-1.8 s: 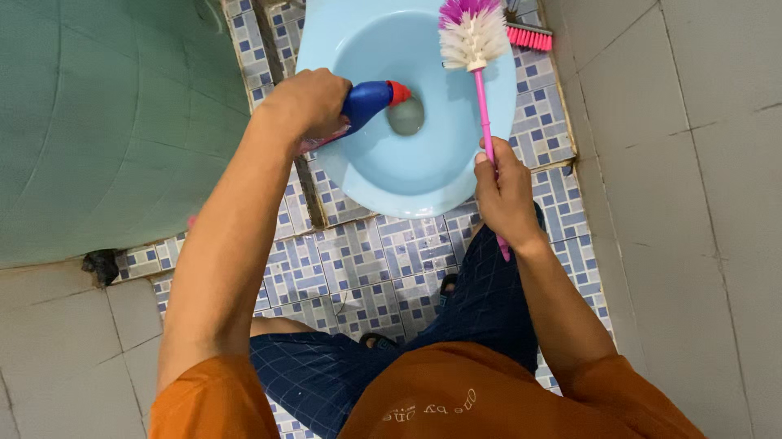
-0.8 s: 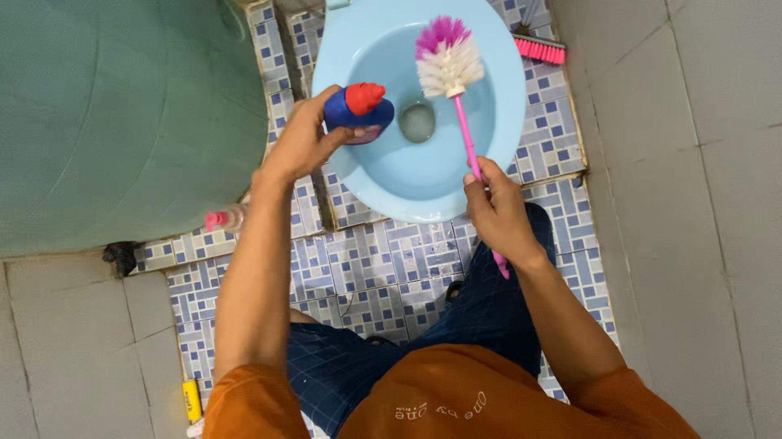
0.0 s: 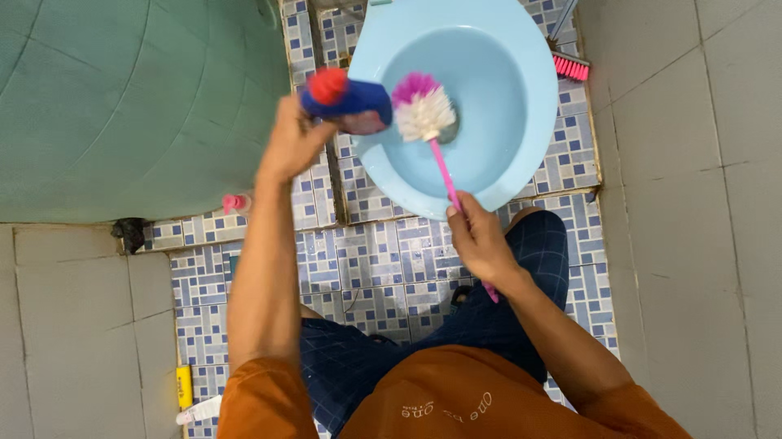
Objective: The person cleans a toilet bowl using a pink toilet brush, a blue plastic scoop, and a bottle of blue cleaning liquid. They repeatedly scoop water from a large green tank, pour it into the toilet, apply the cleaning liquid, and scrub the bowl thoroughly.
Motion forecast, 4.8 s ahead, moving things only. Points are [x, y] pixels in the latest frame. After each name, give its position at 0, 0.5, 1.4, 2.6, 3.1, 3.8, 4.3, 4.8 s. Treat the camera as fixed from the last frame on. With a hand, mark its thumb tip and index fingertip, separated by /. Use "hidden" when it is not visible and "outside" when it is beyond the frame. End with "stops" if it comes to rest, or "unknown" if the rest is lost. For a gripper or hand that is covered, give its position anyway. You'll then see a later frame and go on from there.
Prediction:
blue cleaner bottle: [352, 105] [315, 140] [402, 152] [433, 118] [413, 87] [400, 69] [349, 64] [286, 126]
red bottle cap: [328, 85] [291, 122] [410, 137] [526, 86] [605, 128] [577, 123] [561, 128] [539, 132]
pink toilet brush: [445, 173] [362, 243] [400, 279] stops
left hand: [348, 123]/[350, 96] [322, 157]/[312, 128] [402, 167]/[404, 138] [439, 138]/[431, 113] [421, 81]/[425, 79] [414, 60]/[414, 61] [368, 51]/[369, 49] [305, 121]/[307, 121]
right hand: [448, 211]/[443, 202] [376, 258]/[376, 256] [410, 125]/[427, 108] [504, 97]/[513, 69] [578, 128]/[593, 106] [552, 127]/[568, 100] [537, 130]/[551, 107] [514, 135]/[527, 112]

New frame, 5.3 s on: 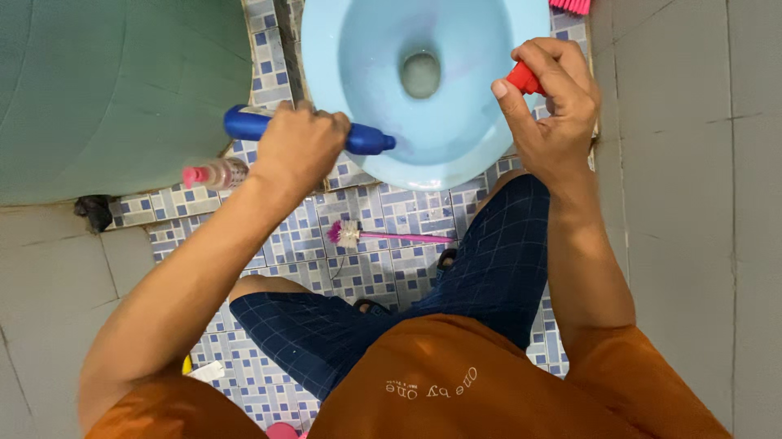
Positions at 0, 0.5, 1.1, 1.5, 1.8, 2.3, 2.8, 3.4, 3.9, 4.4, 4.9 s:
blue cleaner bottle: [305, 130] [390, 53] [417, 54] [402, 66] [397, 64] [384, 60] [315, 87] [276, 249] [299, 272] stops
red bottle cap: [525, 78] [560, 82] outside [418, 37] [409, 55] [401, 42] [318, 76] [260, 252] [286, 287] [274, 289] [274, 289]
pink toilet brush: [387, 237] [387, 237] [387, 237] [387, 237] [387, 237] [387, 237] [387, 237] [387, 237] [382, 238] [305, 225] outside
left hand: [326, 135]/[326, 132] [404, 48]/[406, 45] [425, 72]/[418, 34] [407, 84]/[405, 48] [396, 86]/[397, 52] [390, 83]/[389, 48] [331, 106]/[310, 69] [279, 254]/[262, 246] [304, 276]/[289, 276] [290, 270]/[283, 270] outside
right hand: [495, 83]/[513, 56] [528, 85]/[549, 59] [459, 27]/outside [406, 50]/[405, 25] [403, 53]/[423, 46] [381, 63]/[397, 22] [285, 96]/[307, 79] [339, 237]/[355, 228] [389, 240]/[389, 238] [325, 238]/[330, 237] unknown

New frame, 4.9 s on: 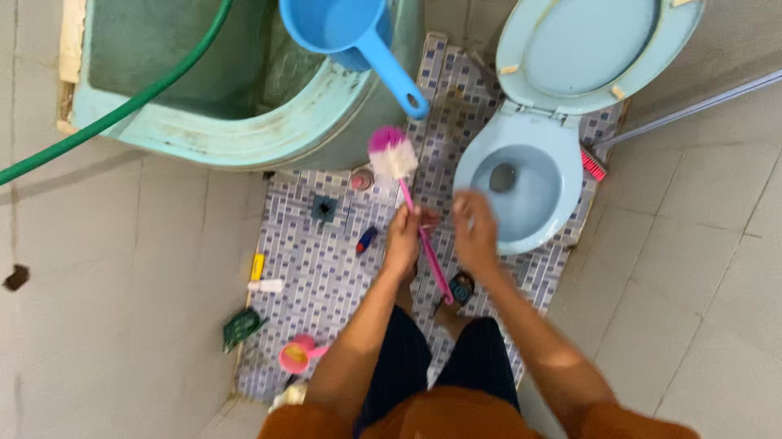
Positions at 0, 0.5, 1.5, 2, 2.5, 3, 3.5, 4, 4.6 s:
pink toilet brush: [412, 210] [423, 208] [497, 239] [522, 227] [510, 201] [477, 174] [456, 172] [439, 172] [498, 220]
blue plastic scoop: [346, 27] [367, 44] [567, 265] [615, 263] [619, 195] [441, 112] [330, 75] [285, 84] [291, 115]
left hand: [419, 208]/[428, 212] [426, 184]/[432, 191] [510, 230]/[512, 234] [535, 219]/[536, 223] [525, 195]/[527, 198] [480, 180]/[492, 176] [455, 171]/[468, 170] [442, 167]/[454, 168] [502, 222]/[503, 220]
right hand: [456, 201]/[451, 199] [396, 101]/[400, 113] [568, 298]/[568, 302] [611, 288]/[608, 296] [623, 229]/[615, 235] [494, 172]/[481, 162] [359, 121]/[352, 128] [338, 133]/[356, 128] [507, 254]/[510, 248]

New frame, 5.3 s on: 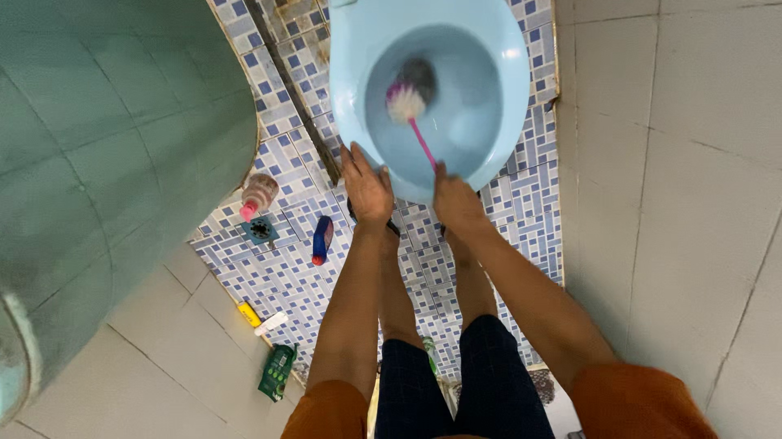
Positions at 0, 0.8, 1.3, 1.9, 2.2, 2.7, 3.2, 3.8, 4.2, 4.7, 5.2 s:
pink toilet brush: [425, 146] [410, 171] [408, 170] [419, 120] [395, 143] [396, 151] [423, 167] [455, 140] [444, 120] [450, 131] [438, 133]
left hand: [383, 168]/[350, 142] [374, 166]/[353, 136] [376, 166]/[354, 134] [374, 165]/[353, 136] [373, 167]/[355, 132] [378, 167]/[357, 131] [373, 165]/[357, 128] [367, 160]/[350, 128] [377, 164]/[356, 137] [374, 159]/[356, 133] [375, 157]/[357, 130]
right hand: [443, 185]/[447, 163] [428, 202]/[426, 179] [430, 200]/[428, 181] [427, 166]/[424, 156] [417, 185]/[415, 168] [419, 199]/[419, 185] [446, 201]/[449, 177] [464, 169]/[468, 159] [460, 142]/[464, 140] [470, 150]/[471, 141] [456, 154]/[459, 149]

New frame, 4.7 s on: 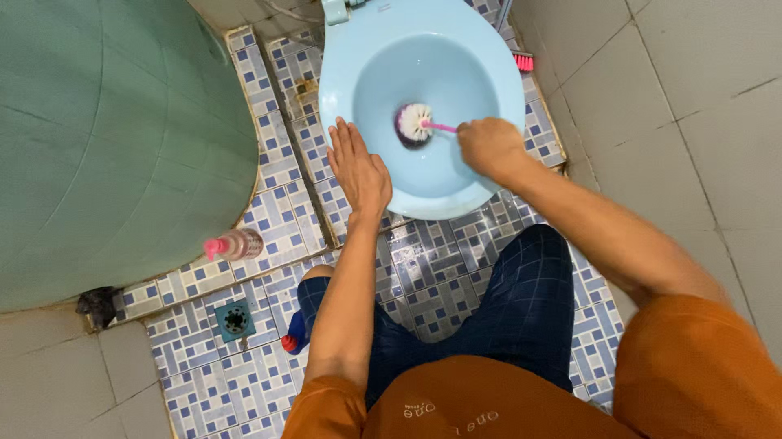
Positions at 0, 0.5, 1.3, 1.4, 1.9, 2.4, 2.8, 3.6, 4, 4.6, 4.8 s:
pink toilet brush: [445, 128] [434, 143] [456, 96] [451, 125] [453, 93] [376, 64] [374, 62] [373, 66] [367, 70] [358, 103] [372, 97]
left hand: [368, 156]/[348, 125] [369, 152]/[349, 120] [366, 151]/[346, 119] [366, 150]/[346, 118] [367, 147]/[346, 114] [367, 144]/[346, 112] [366, 145]/[343, 112] [343, 107]/[325, 74] [342, 108]/[330, 86] [325, 134]/[303, 118] [294, 138]/[277, 123]
right hand: [469, 142]/[469, 140] [456, 162]/[459, 162] [489, 117]/[492, 113] [478, 133]/[481, 128] [504, 115]/[497, 96] [427, 81]/[427, 70] [423, 93]/[420, 69] [419, 95]/[425, 87] [413, 92]/[411, 77] [409, 125]/[401, 111] [423, 136]/[411, 114]

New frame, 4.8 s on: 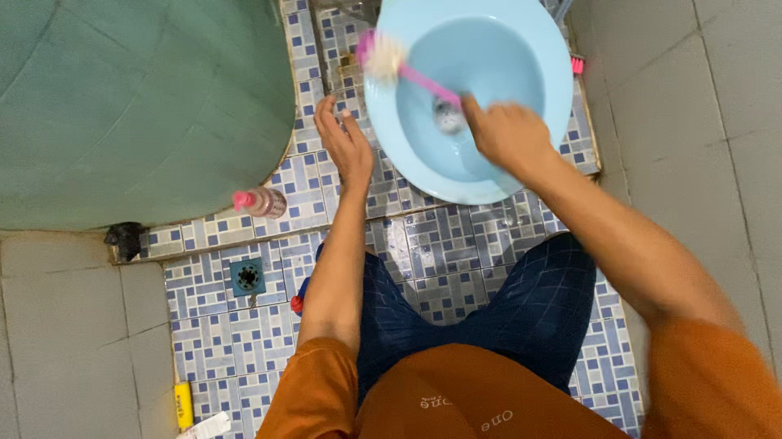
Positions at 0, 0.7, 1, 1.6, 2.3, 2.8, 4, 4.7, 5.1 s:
pink toilet brush: [430, 85] [476, 207] [446, 204] [526, 243] [555, 254] [507, 262] [534, 246] [576, 186] [561, 148]
left hand: [346, 118]/[332, 102] [342, 108]/[342, 95] [345, 102]/[343, 90] [384, 123]/[358, 92] [394, 127]/[364, 95] [394, 125]/[366, 94] [386, 122]/[365, 95] [452, 158]/[440, 118] [524, 186]/[514, 151]
right hand: [476, 131]/[466, 108] [523, 255]/[516, 225] [514, 259]/[501, 226] [566, 299]/[561, 270] [587, 325]/[587, 289] [551, 332]/[555, 302] [562, 317]/[568, 294] [583, 256]/[592, 244] [571, 218]/[577, 204]

